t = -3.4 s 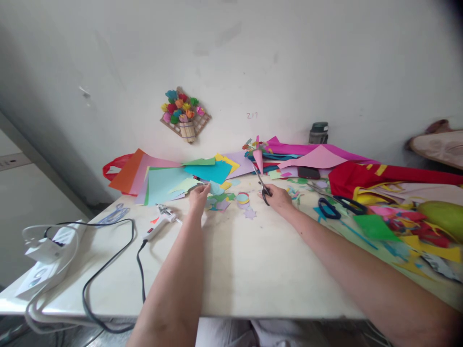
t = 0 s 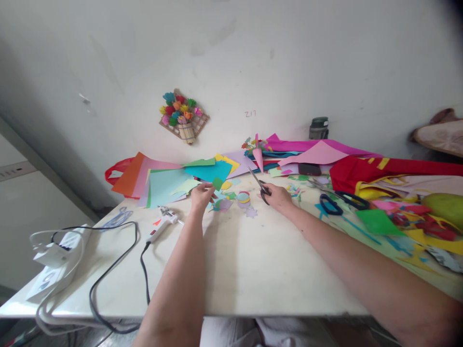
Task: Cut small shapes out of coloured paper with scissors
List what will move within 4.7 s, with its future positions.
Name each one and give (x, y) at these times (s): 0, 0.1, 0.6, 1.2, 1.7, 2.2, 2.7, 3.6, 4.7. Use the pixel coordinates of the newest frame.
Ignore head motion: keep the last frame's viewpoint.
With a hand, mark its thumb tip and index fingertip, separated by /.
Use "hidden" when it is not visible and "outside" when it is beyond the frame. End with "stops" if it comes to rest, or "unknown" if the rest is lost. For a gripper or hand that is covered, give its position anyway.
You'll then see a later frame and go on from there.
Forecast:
black-handled scissors: (261, 186) (261, 186) (261, 186) (264, 183) (261, 183) (255, 190) (253, 194) stops
small green paper piece: (218, 183) (219, 182) (224, 181) (240, 186) (248, 191) (235, 186) stops
left hand: (215, 188)/(214, 187) (217, 186)/(215, 186) (218, 184)/(218, 184) (237, 189)/(232, 179) (248, 191)/(245, 195) (236, 186)/(232, 187) (236, 187)/(233, 189) stops
right hand: (259, 194)/(261, 187) (259, 194)/(261, 187) (259, 194)/(261, 187) (255, 184)/(258, 181) (253, 188)/(257, 179) (248, 192)/(253, 194) (247, 197)/(252, 201) stops

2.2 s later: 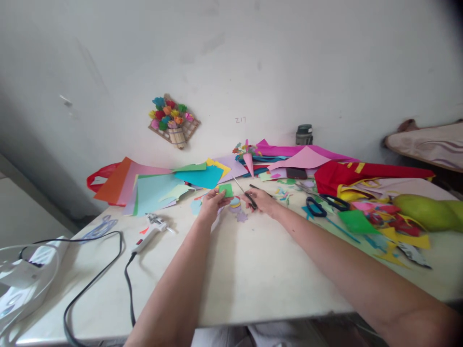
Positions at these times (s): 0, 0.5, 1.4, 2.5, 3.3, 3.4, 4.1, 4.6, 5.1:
right hand: (239, 197)/(244, 199) (238, 202)/(243, 206) (238, 203)/(244, 207) (238, 204)/(244, 207) stops

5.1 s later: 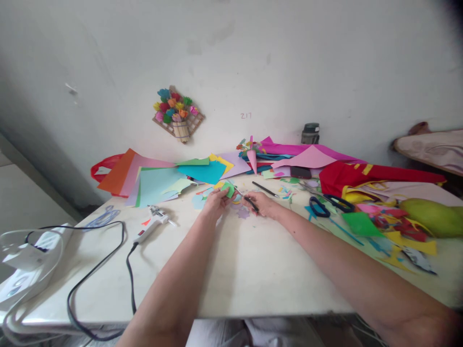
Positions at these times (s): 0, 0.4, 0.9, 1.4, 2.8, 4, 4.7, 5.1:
black-handled scissors: (245, 198) (257, 189) (249, 195) stops
right hand: (240, 203)/(243, 204) (251, 183)/(254, 191) (243, 199)/(250, 203) (241, 201)/(246, 204) stops

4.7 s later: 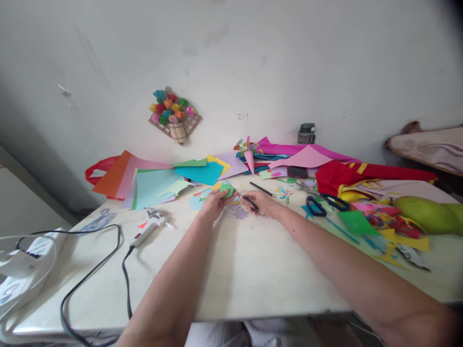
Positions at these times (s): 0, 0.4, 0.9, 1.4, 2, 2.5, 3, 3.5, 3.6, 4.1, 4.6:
left hand: (229, 191)/(230, 189) (229, 191)/(230, 189) (228, 190)/(229, 188) (227, 187)/(227, 185) (228, 186)/(228, 185) (228, 186)/(227, 185) (229, 189)/(226, 190) (228, 196)/(225, 198) (229, 197)/(226, 199) stops

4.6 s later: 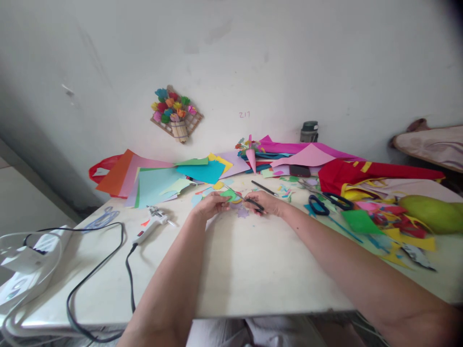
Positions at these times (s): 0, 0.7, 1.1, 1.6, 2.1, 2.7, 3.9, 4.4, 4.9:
black-handled scissors: (245, 200) (246, 199) (246, 200) (246, 200) (245, 199) (245, 198) (249, 188) (252, 187) (247, 193)
small green paper piece: (228, 195) (227, 194) (227, 194) (227, 194) (228, 194) (228, 194) (238, 198) (235, 192) (231, 188)
left hand: (230, 199)/(231, 198) (229, 196)/(229, 196) (229, 196)/(229, 196) (228, 194)/(230, 194) (231, 194)/(232, 195) (229, 194)/(230, 195) (243, 204)/(239, 204) (237, 192)/(233, 195) (232, 189)/(228, 192)
right hand: (243, 205)/(246, 207) (244, 206)/(245, 206) (243, 207)/(244, 206) (241, 209)/(246, 207) (241, 204)/(245, 206) (240, 207)/(246, 206) (243, 200)/(245, 188) (242, 195)/(247, 189) (241, 197)/(246, 202)

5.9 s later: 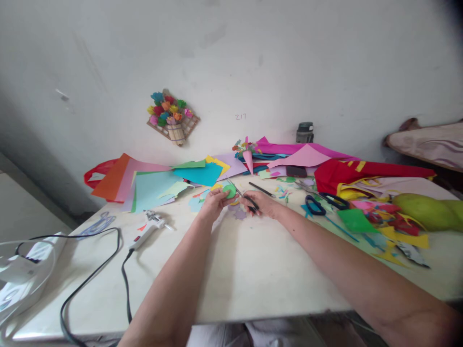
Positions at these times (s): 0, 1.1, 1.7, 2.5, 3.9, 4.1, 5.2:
black-handled scissors: (244, 197) (244, 196) (243, 197) (244, 198) (258, 192) (261, 189) (243, 199)
left hand: (230, 192)/(224, 195) (229, 192)/(228, 193) (228, 191)/(227, 191) (228, 191)/(227, 192) (229, 191)/(231, 192) (227, 191)/(227, 192) (219, 193)/(218, 197)
right hand: (238, 200)/(244, 204) (237, 201)/(244, 203) (237, 204)/(241, 203) (237, 202)/(245, 204) (245, 195)/(255, 196) (255, 179)/(258, 191) (244, 203)/(240, 196)

